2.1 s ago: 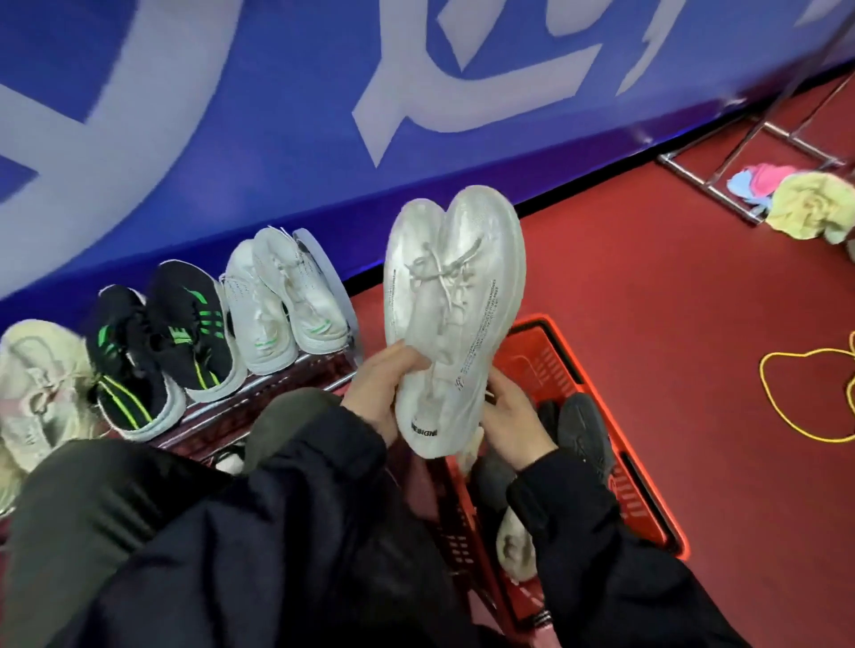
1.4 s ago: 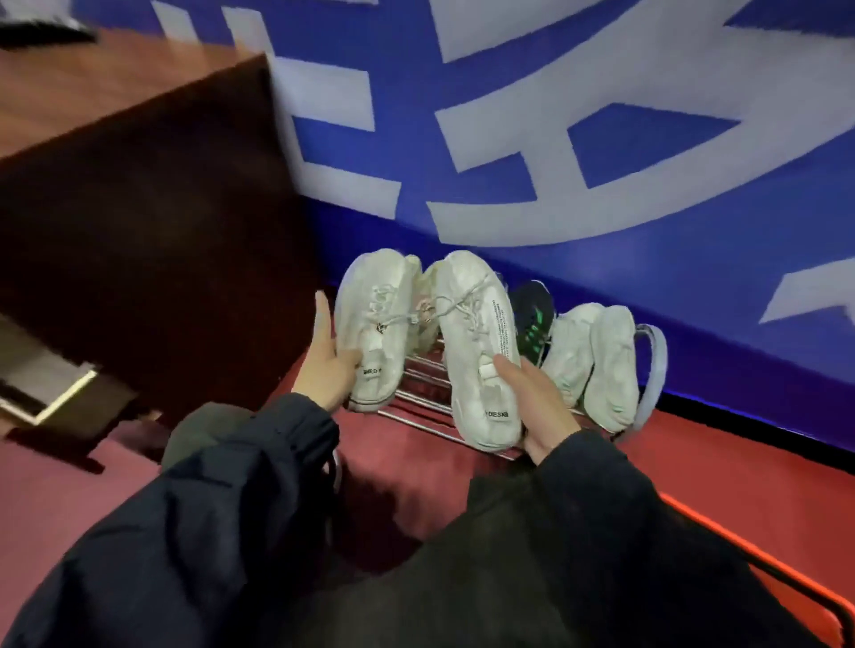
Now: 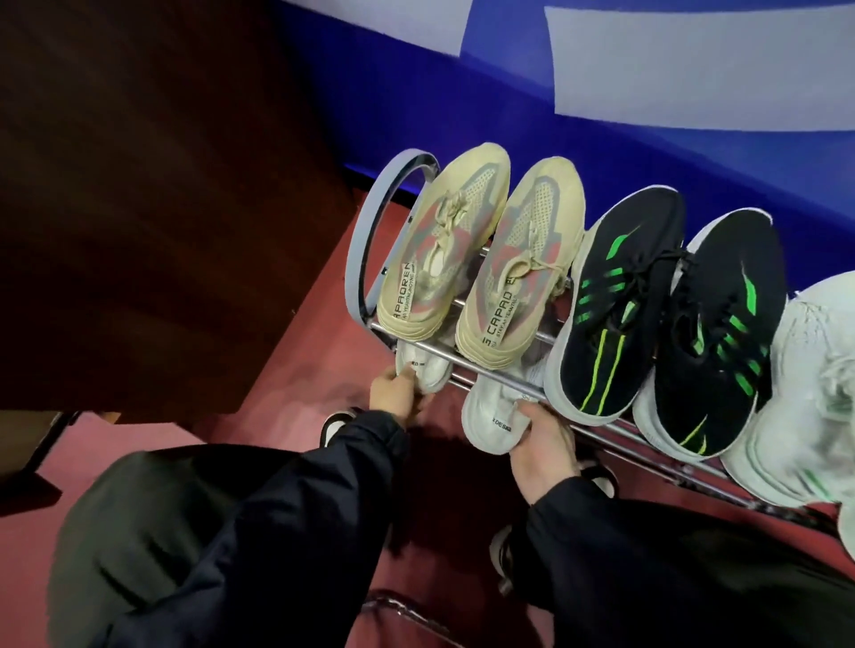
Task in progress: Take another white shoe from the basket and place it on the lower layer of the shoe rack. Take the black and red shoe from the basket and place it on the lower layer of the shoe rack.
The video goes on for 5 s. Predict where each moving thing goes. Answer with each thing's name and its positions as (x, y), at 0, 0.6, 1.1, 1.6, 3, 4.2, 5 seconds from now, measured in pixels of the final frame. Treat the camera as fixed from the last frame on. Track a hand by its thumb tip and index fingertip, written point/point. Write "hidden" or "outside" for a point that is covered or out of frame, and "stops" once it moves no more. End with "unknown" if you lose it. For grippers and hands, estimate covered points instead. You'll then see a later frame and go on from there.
white sneaker with black lettering: (500, 404) (502, 410) (489, 388) (476, 367) stops
left hand: (410, 371)/(418, 373) (416, 348)/(426, 355) (420, 359)/(415, 354) (410, 372)/(394, 371) outside outside outside
right hand: (511, 406)/(505, 387) (518, 411)/(521, 394) unknown

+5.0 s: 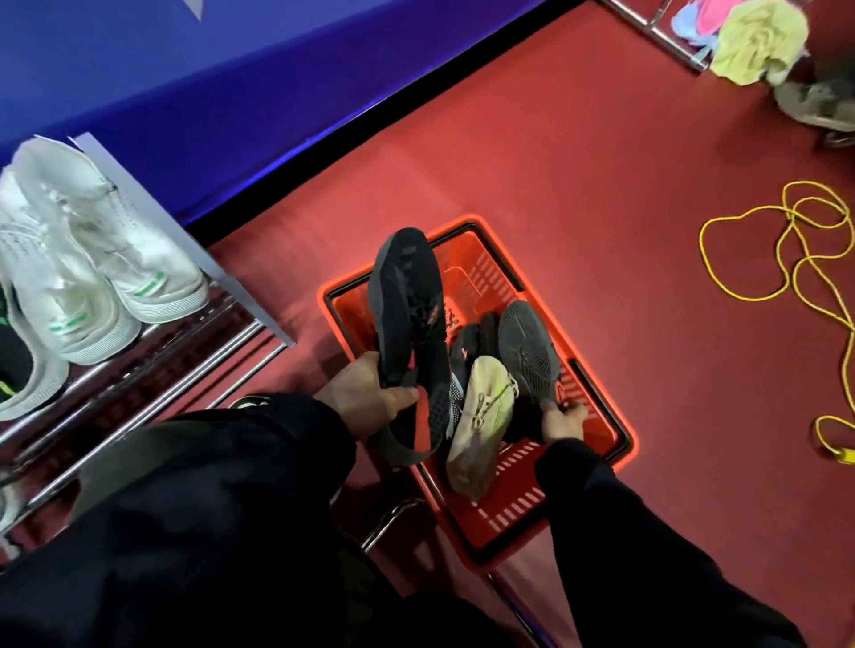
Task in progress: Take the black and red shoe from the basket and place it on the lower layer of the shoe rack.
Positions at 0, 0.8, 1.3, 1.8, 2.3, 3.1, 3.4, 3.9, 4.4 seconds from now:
black and red sneaker: (410, 345) (415, 329) (266, 280) outside outside outside outside (55, 468) (111, 415)
black and red sneaker: (529, 358) (493, 384) (445, 343) outside (51, 582) (44, 471) (44, 468) stops
left hand: (421, 394)/(420, 381) (414, 390)/(405, 357) (289, 326)/(282, 325) outside outside outside outside outside/(34, 465) outside
right hand: (545, 400)/(562, 406) (502, 414)/(514, 415) (459, 378)/(475, 386) (46, 375)/(91, 459) (72, 550)/(120, 570) (50, 451)/(52, 467) (14, 458)/(54, 456) (99, 461)/(93, 438) (124, 393)/(139, 390)

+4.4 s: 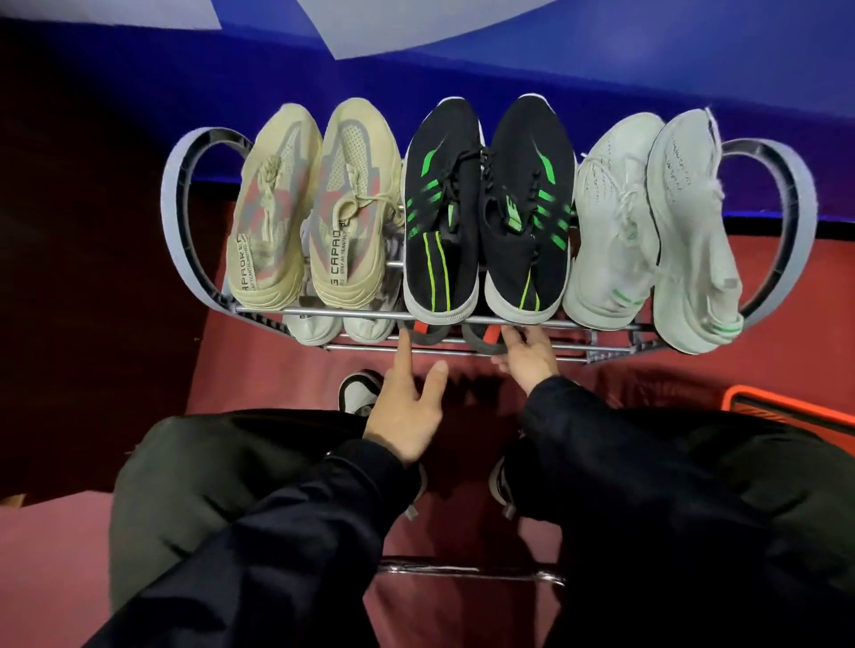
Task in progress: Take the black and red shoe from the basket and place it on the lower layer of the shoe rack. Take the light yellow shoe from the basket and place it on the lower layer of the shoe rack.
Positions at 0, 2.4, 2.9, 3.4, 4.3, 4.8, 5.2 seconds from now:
light yellow sneaker with round badge: hidden hidden outside outside outside (730, 442) (414, 489)
light yellow sneaker: (677, 609) (677, 609) (677, 609) (700, 610) outside outside (553, 430)
left hand: (444, 362)/(401, 325) outside outside outside outside (677, 539)/(639, 428) (380, 518)/(376, 462)

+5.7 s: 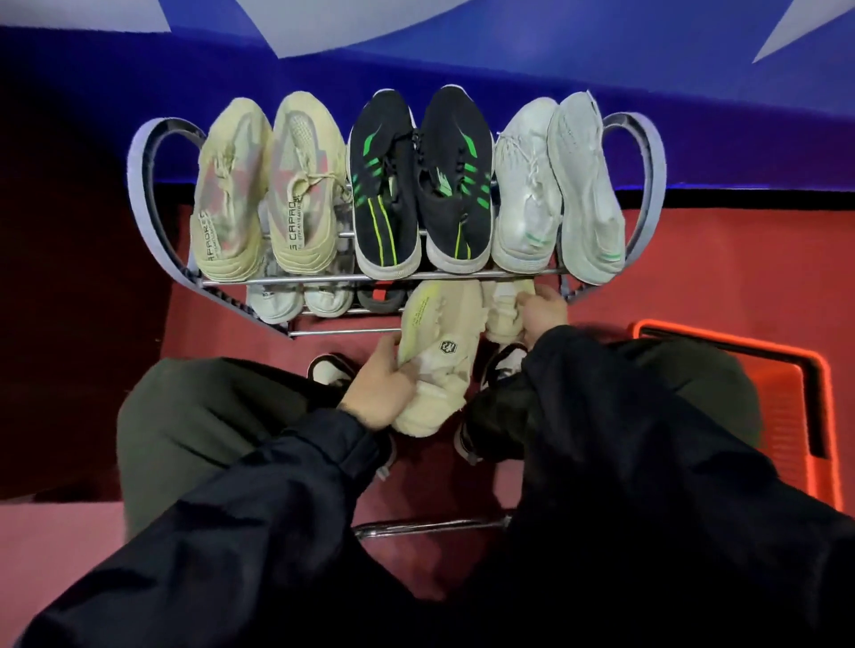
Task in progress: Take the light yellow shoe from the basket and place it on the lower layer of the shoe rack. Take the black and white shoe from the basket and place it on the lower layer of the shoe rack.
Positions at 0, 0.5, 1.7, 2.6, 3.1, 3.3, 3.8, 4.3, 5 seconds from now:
light yellow sneaker with round badge: (438, 354) (444, 350) (484, 292) stops
light yellow sneaker: (506, 307) (495, 297) (538, 305) (528, 283) stops
black and white patterned sneaker: (746, 578) (746, 578) (746, 578) (746, 578) (746, 578) (746, 578) (650, 499) (761, 480) (833, 450)
left hand: (418, 359)/(412, 344) (426, 356)/(418, 335) (503, 319)/(495, 291) (501, 317)/(505, 320) (841, 322)/outside outside (793, 481)/(797, 486) (822, 476)/(779, 439) (835, 466)/(797, 417)
right hand: (516, 303)/(517, 292) (515, 277)/(507, 288) (541, 300)/(548, 293) (510, 312)/(513, 324) outside outside (643, 529)/(651, 533) (725, 511)/(720, 496) (629, 520)/(631, 506)

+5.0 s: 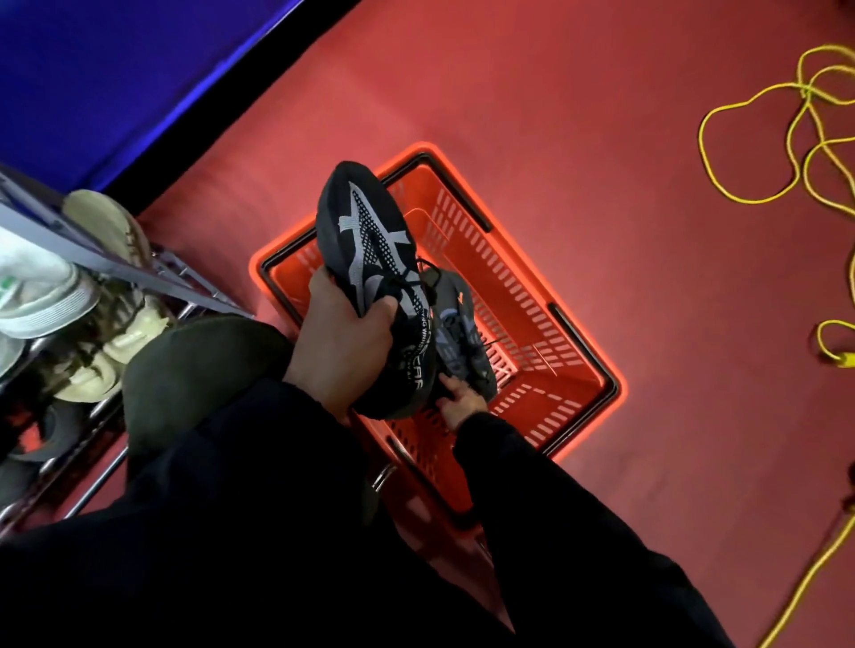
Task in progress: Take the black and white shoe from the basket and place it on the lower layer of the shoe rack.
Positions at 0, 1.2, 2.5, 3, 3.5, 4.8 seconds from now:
black and white patterned sneaker: (378, 285) (244, 264) outside outside outside (9, 643)
black and white patterned sneaker: hidden (361, 324) outside outside outside hidden
left hand: (399, 293)/(363, 263) (268, 287)/(232, 259) outside outside outside outside
right hand: (436, 403)/(439, 383) (370, 334)/(371, 311) outside outside (1, 645)/outside outside/(49, 646)

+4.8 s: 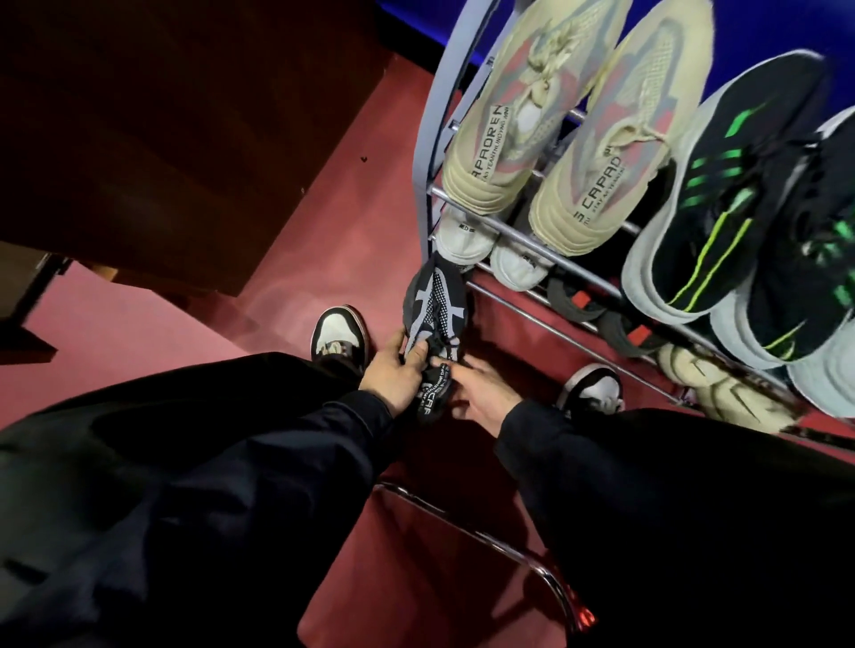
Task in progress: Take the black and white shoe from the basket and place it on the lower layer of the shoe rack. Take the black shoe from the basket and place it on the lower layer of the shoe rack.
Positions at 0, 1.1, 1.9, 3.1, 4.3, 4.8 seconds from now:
black and white patterned sneaker: (436, 334) (494, 291) (494, 291) (494, 291) (494, 291) hidden
black sneaker with blue and orange marks: hidden hidden hidden hidden outside (734, 532)
left hand: (432, 338)/(420, 335) (449, 322)/(445, 342) outside outside outside outside/(696, 461)
right hand: (431, 360)/(431, 363) (516, 300)/(513, 299) outside (697, 631)/(671, 631) outside outside

